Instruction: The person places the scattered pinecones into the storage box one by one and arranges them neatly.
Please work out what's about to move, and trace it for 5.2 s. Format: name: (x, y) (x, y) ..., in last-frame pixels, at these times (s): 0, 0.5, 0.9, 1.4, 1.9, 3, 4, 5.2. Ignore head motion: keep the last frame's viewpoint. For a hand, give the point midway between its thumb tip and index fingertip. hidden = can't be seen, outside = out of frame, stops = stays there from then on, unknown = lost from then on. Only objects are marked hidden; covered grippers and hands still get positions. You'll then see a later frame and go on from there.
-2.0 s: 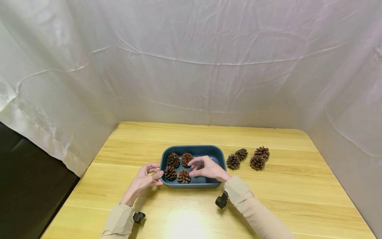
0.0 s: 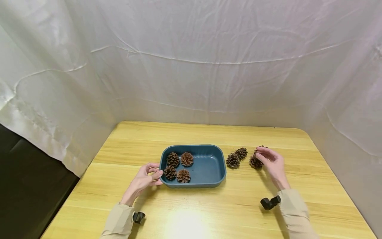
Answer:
brown pinecone: (256, 162) (256, 162) (256, 162) (257, 162) (256, 163) (255, 165) (255, 164) (244, 153)
right hand: (257, 152) (262, 156) (262, 157) (262, 158) (261, 159) (258, 161) (257, 160) (249, 150)

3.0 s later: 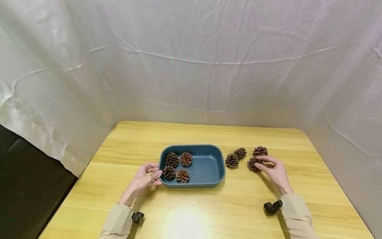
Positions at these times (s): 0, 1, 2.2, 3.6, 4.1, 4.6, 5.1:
brown pinecone: (254, 165) (254, 164) (244, 153) (217, 154) (209, 160) (205, 166) (202, 172)
right hand: (257, 161) (256, 160) (248, 150) (219, 152) (211, 157) (205, 163) (202, 168)

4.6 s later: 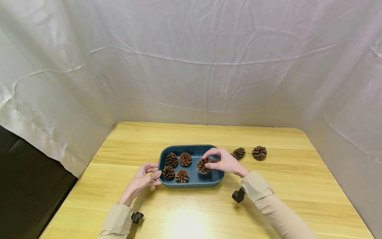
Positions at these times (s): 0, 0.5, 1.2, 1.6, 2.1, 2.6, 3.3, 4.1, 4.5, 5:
brown pinecone: (204, 166) (201, 172) (200, 175) stops
right hand: (205, 163) (201, 168) (199, 171) (199, 173) (199, 174) (197, 173) (195, 174) (196, 172) (198, 172) (198, 174)

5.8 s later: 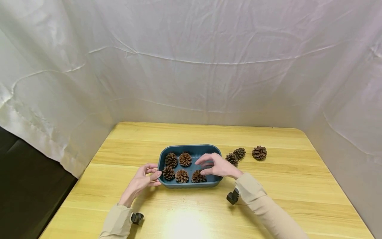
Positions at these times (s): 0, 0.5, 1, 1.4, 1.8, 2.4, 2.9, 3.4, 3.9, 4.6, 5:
right hand: (199, 169) (213, 156) (231, 152) (240, 153) (242, 156) (237, 158) (234, 158) (234, 158) (233, 158) (232, 159) (232, 161)

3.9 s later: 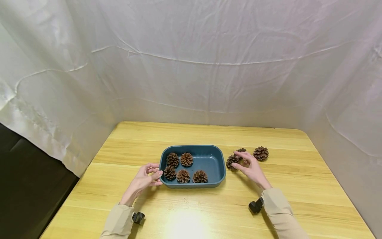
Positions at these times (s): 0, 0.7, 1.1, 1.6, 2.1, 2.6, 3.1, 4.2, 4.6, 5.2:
dark brown pinecone: (233, 163) (233, 165) (233, 166) (234, 166) (235, 165) (235, 158) (232, 154) (221, 150) (216, 150) (209, 150)
right hand: (234, 158) (233, 160) (233, 161) (233, 161) (234, 158) (235, 153) (233, 148) (223, 144) (217, 144) (210, 144)

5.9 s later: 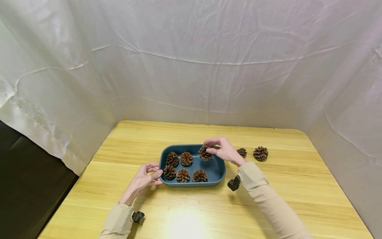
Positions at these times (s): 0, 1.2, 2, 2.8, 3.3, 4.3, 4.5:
dark brown pinecone: (205, 152) (202, 158) (200, 160) (199, 159) stops
right hand: (206, 146) (202, 152) (201, 154) (199, 153) (198, 152) (204, 150) (207, 148)

